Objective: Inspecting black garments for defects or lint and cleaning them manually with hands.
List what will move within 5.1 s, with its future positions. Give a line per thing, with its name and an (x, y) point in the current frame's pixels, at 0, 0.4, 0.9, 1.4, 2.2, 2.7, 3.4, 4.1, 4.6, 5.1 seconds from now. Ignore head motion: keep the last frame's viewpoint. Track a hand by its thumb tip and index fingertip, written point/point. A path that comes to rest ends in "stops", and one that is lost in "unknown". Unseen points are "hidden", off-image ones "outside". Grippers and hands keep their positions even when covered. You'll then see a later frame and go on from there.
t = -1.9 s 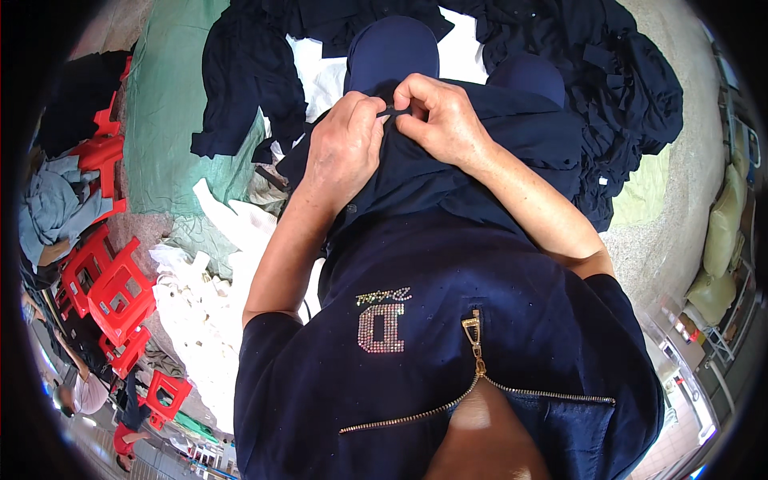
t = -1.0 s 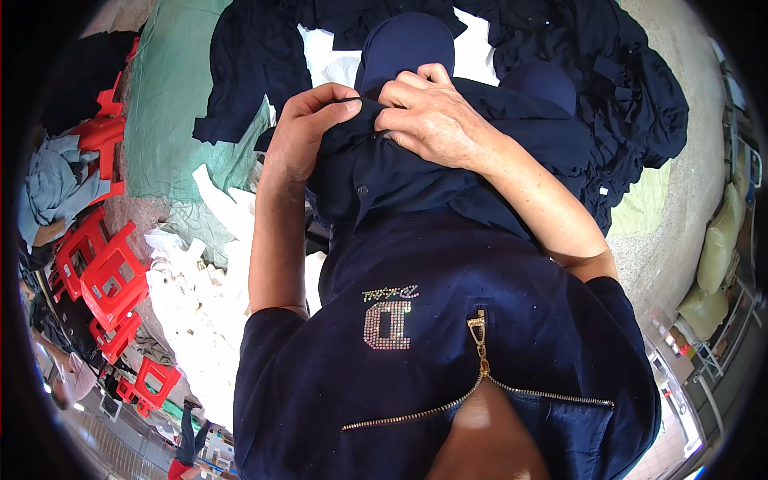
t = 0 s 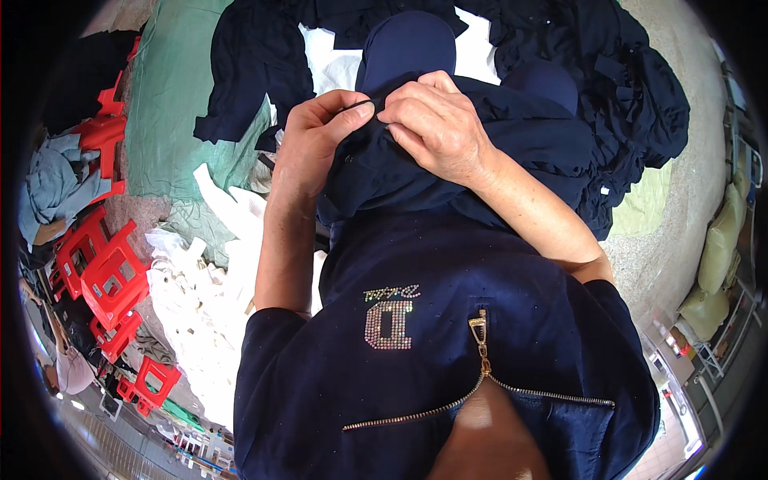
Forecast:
black button-up shirt: (432, 178) (432, 177) (434, 172) (435, 164) (437, 168) (438, 171) (440, 177) (439, 179) (445, 168) (458, 158)
left hand: (368, 107)/(373, 105) (377, 120)/(376, 108) (381, 121)/(379, 108) (363, 102)/(357, 94) (356, 116)/(360, 114) (360, 105)/(366, 105) (371, 120)/(368, 114) (384, 134)/(379, 119) (368, 119)/(373, 111) (386, 106)/(387, 106)
right hand: (392, 122)/(392, 118) (391, 120)/(394, 117) (404, 120)/(406, 109) (420, 95)/(422, 85) (384, 130)/(381, 121) (394, 115)/(389, 111) (387, 120)/(397, 128) (400, 129)/(398, 117) (404, 126)/(390, 117) (412, 118)/(405, 112)

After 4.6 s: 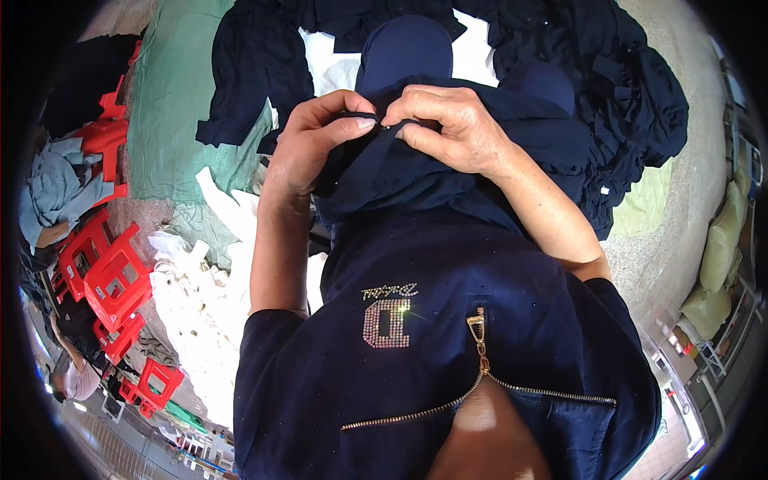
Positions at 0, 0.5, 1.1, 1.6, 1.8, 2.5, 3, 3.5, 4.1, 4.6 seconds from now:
black button-up shirt: (444, 170) (456, 160) (453, 157) (452, 151) (455, 148) (439, 163) (454, 169) (456, 170) (453, 171) (449, 158)
left hand: (368, 123)/(372, 115) (385, 110)/(387, 110) (381, 127)/(381, 117) (394, 135)/(388, 118) (387, 144)/(382, 127) (364, 95)/(368, 85) (389, 113)/(396, 85) (394, 104)/(400, 101) (390, 112)/(397, 107) (402, 123)/(399, 105)
right hand: (403, 130)/(390, 122) (411, 122)/(404, 117) (405, 131)/(406, 131) (405, 133)/(402, 109) (394, 140)/(387, 120) (388, 111)/(392, 81) (416, 135)/(412, 122) (415, 128)/(418, 123) (420, 124)/(417, 117) (418, 122)/(420, 111)

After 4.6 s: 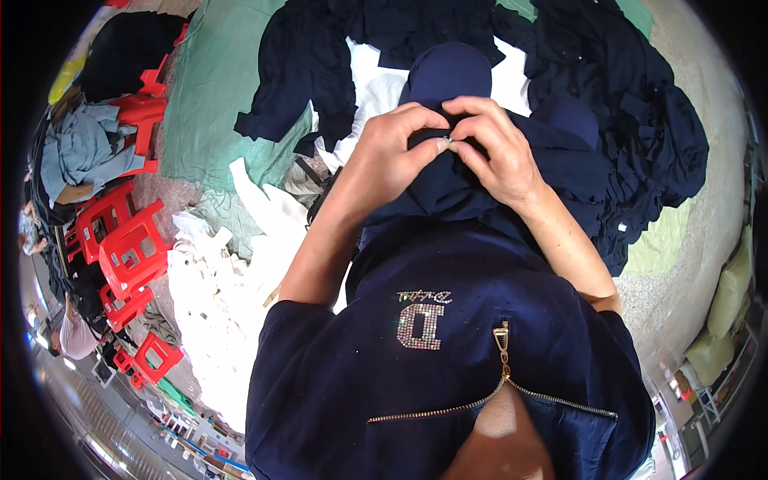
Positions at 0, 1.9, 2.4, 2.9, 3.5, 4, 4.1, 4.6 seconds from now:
black button-up shirt: hidden (464, 202) (465, 186) (456, 180) (470, 174) stops
left hand: (441, 143)/(440, 126) (347, 125)/(355, 119) (385, 151)/(404, 133) (394, 164)/(400, 147) (430, 115)/(427, 106) (432, 109)/(435, 113) (427, 102)/(433, 104) (414, 98)/(420, 99)

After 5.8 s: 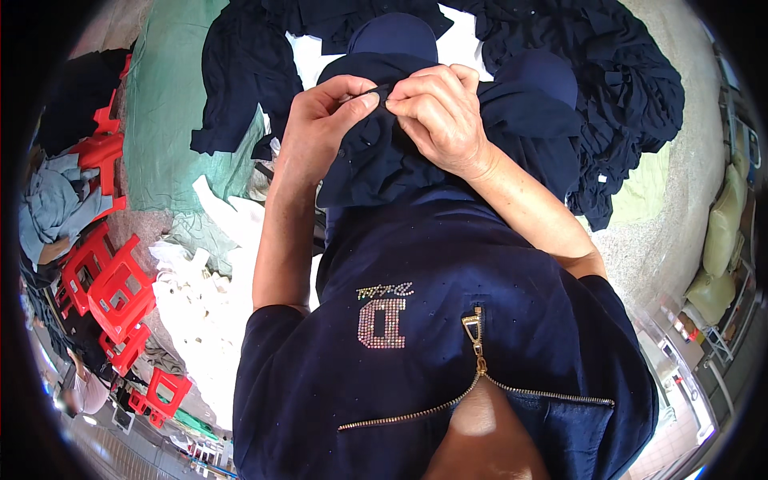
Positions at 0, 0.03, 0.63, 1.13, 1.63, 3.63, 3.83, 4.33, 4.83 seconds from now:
left hand: (372, 97)/(376, 96) (372, 97)/(376, 95) (380, 106)/(377, 95) (386, 107)/(379, 95) (391, 100)/(391, 91) (369, 122)/(361, 107) (373, 122)/(365, 104) (371, 109)/(368, 99) (359, 99)/(353, 97)
right hand: (393, 105)/(403, 111) (393, 106)/(404, 112) (395, 105)/(399, 108) (403, 106)/(397, 88) (409, 101)/(407, 93) (388, 115)/(382, 112) (391, 115)/(386, 101) (393, 109)/(395, 99) (416, 84)/(407, 76)

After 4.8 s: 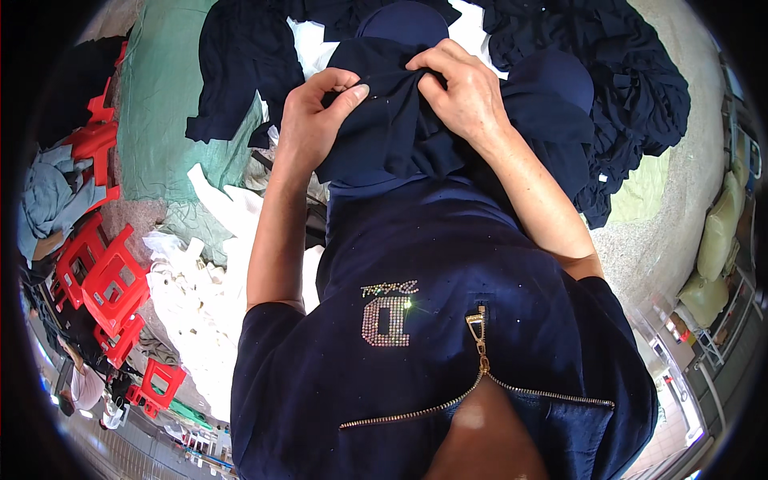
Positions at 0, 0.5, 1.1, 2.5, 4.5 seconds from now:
black button-up shirt: (438, 132) (444, 130) (446, 133) (450, 132) (737, 148)
left hand: (365, 89)/(358, 87) (362, 86)/(361, 84) (340, 73)/(344, 63) (372, 117)/(369, 99) (312, 94)/(312, 88)
right hand: (426, 76)/(416, 68) (384, 112)/(382, 102) (393, 114)/(387, 107) (397, 109)/(395, 99) unknown

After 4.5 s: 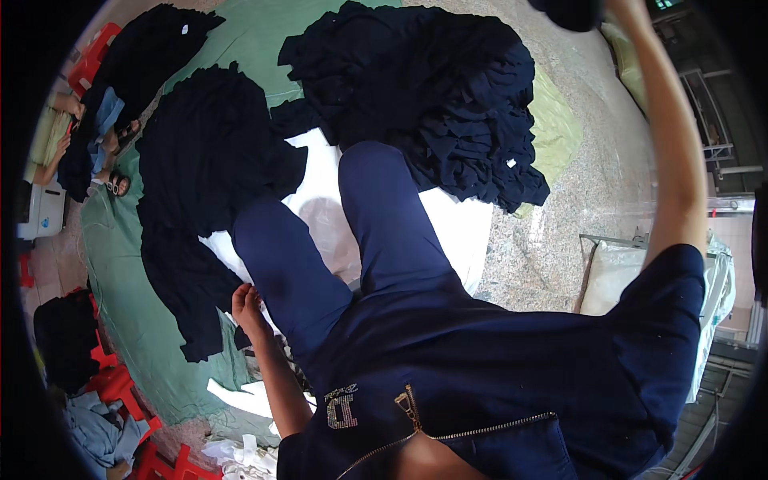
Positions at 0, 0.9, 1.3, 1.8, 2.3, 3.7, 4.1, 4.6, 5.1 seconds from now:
bunch of black shirts: (186, 264) (186, 264) (186, 264) (201, 263) (203, 284) (327, 225) (328, 252) (330, 237) (322, 245)
left hand: (250, 288)/(248, 283) (264, 261)/(235, 263) (214, 314)/(185, 315) (230, 299)/(226, 306) (201, 316)/(199, 291) (291, 306)/(286, 291) (325, 360)/(326, 350) (265, 273)/(246, 247) (228, 316)/(216, 304)
right hand: outside (442, 130)/(441, 136) (457, 119)/(456, 123) (443, 124)/(442, 128) (404, 134)/(400, 141) (425, 205)/(417, 166) (478, 275)/(477, 273) (289, 277)/(283, 260) (308, 264)/(300, 261)

